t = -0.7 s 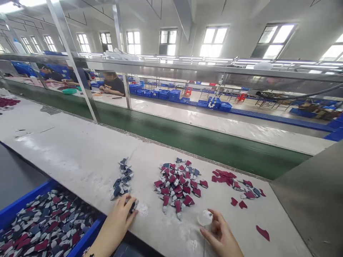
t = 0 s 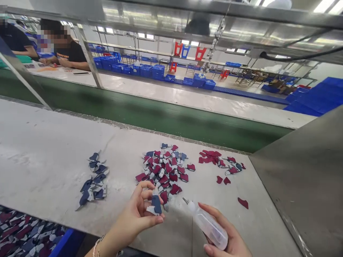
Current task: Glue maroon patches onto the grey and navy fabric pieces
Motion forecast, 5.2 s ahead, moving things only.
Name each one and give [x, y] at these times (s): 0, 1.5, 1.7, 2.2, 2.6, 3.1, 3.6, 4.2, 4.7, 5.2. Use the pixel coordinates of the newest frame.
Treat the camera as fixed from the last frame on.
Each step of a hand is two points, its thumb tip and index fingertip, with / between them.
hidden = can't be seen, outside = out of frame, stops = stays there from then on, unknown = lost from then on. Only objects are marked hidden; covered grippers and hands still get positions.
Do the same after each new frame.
clear plastic glue bottle: hidden [217, 244] [216, 248] [207, 250] [206, 249] [208, 249] outside outside outside outside
grey and navy fabric piece: [155, 203] [163, 223] [167, 223] [170, 227] [170, 229] [170, 230] [173, 234] stops
left hand: [162, 216]/[153, 192] [168, 236]/[168, 196] [171, 244]/[168, 206] [178, 249]/[176, 214] [177, 252]/[176, 218] [178, 251]/[177, 217] [180, 255]/[179, 220] outside/[180, 221] [179, 254]/[179, 220] [178, 254]/[181, 221]

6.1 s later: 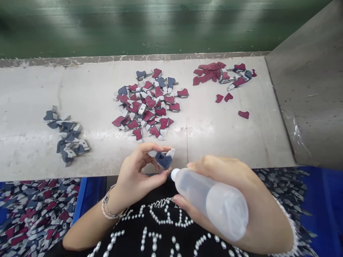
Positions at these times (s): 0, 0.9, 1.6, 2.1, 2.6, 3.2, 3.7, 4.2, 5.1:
clear plastic glue bottle: [211, 201] [257, 170] [194, 132] [189, 133] [184, 134] stops
grey and navy fabric piece: [163, 158] [157, 166] [151, 154] [152, 155] [153, 156] [156, 162] [157, 165] [161, 175] [163, 180]
maroon patch: [244, 114] [244, 114] [244, 114] [240, 106] [197, 147] [162, 161] [163, 163] [163, 176] [165, 184]
left hand: [170, 171]/[163, 150] [164, 184]/[156, 155] [161, 158]/[148, 148] unknown
right hand: [175, 196]/[196, 191] [214, 169]/[222, 139] [184, 140]/[187, 125] [251, 100]/[255, 108] [199, 153]/[195, 147] [162, 161]/[172, 160] [163, 158]/[165, 154] [168, 172]/[164, 172] [171, 181]/[156, 174]

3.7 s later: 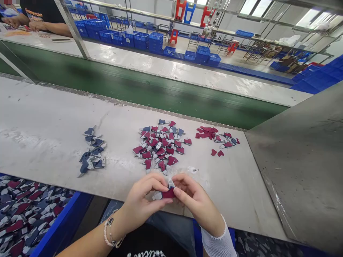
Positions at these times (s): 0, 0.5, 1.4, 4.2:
grey and navy fabric piece: [166, 191] [169, 199] [172, 202] hidden
maroon patch: [168, 193] [168, 204] [170, 210] hidden
maroon patch: [221, 153] [221, 153] [221, 153] [214, 168]
maroon patch: [214, 152] [214, 152] [214, 152] [211, 169]
left hand: [170, 199]/[166, 193] [169, 207]/[169, 203] [171, 213]/[170, 208] unknown
right hand: [172, 186]/[171, 185] [175, 197]/[172, 197] [178, 204]/[169, 194] [210, 167]/[210, 163]

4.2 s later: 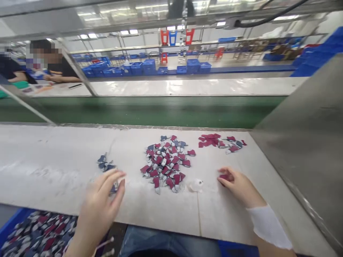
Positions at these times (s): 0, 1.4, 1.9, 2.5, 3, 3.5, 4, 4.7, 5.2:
clear plastic glue bottle: [195, 186] [210, 203] [197, 206] [200, 214] [200, 215] [199, 221] [203, 227] [203, 227] [206, 237]
grey and navy fabric piece: hidden [162, 190] [169, 191] [172, 197] [172, 197] [173, 200] [175, 201] stops
maroon patch: [221, 177] [212, 175] stops
right hand: [220, 176]/[220, 171] [205, 206]/[203, 200] [188, 217]/[185, 193] [180, 215]/[186, 202] [181, 212]/[183, 201] [179, 219]/[182, 211] [182, 223]/[185, 215] [183, 225]/[187, 219] [185, 233]/[193, 229]

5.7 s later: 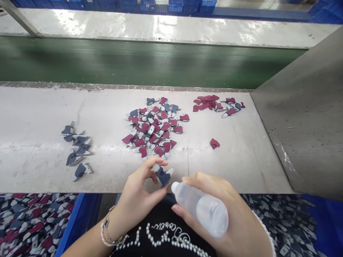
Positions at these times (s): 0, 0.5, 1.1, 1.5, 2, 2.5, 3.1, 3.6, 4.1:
clear plastic glue bottle: [202, 208] [204, 200] [194, 149] [187, 150] stops
grey and navy fabric piece: [163, 175] [162, 176] [154, 168] [155, 168] [161, 169] [168, 174] [165, 179] [167, 180] [167, 176]
maroon patch: [215, 143] [215, 143] [214, 143] [214, 143] [208, 153] [172, 175] [167, 181] [168, 183] [167, 179]
left hand: [164, 183]/[164, 161] [167, 184]/[162, 163] [162, 175]/[154, 166] [161, 173]/[155, 166] [165, 175]/[159, 169] [173, 180]/[167, 173] [172, 188]/[166, 179] [172, 189]/[168, 180] [166, 184]/[163, 172]
right hand: [177, 202]/[186, 200] [177, 200]/[181, 191] [192, 153]/[197, 145] [213, 143]/[213, 138] [209, 152]/[209, 153] [175, 174]/[178, 175] [171, 178]/[168, 176] [171, 174]/[172, 181] [176, 180]/[167, 173]

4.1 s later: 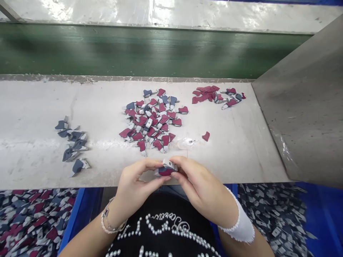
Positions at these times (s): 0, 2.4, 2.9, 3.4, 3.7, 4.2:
clear plastic glue bottle: [187, 143] hidden hidden hidden [215, 172] [204, 168]
grey and navy fabric piece: [79, 166] [102, 157] [124, 157] [158, 159] [156, 165] [151, 160]
left hand: [166, 177]/[162, 165] [106, 161]/[109, 150] unknown

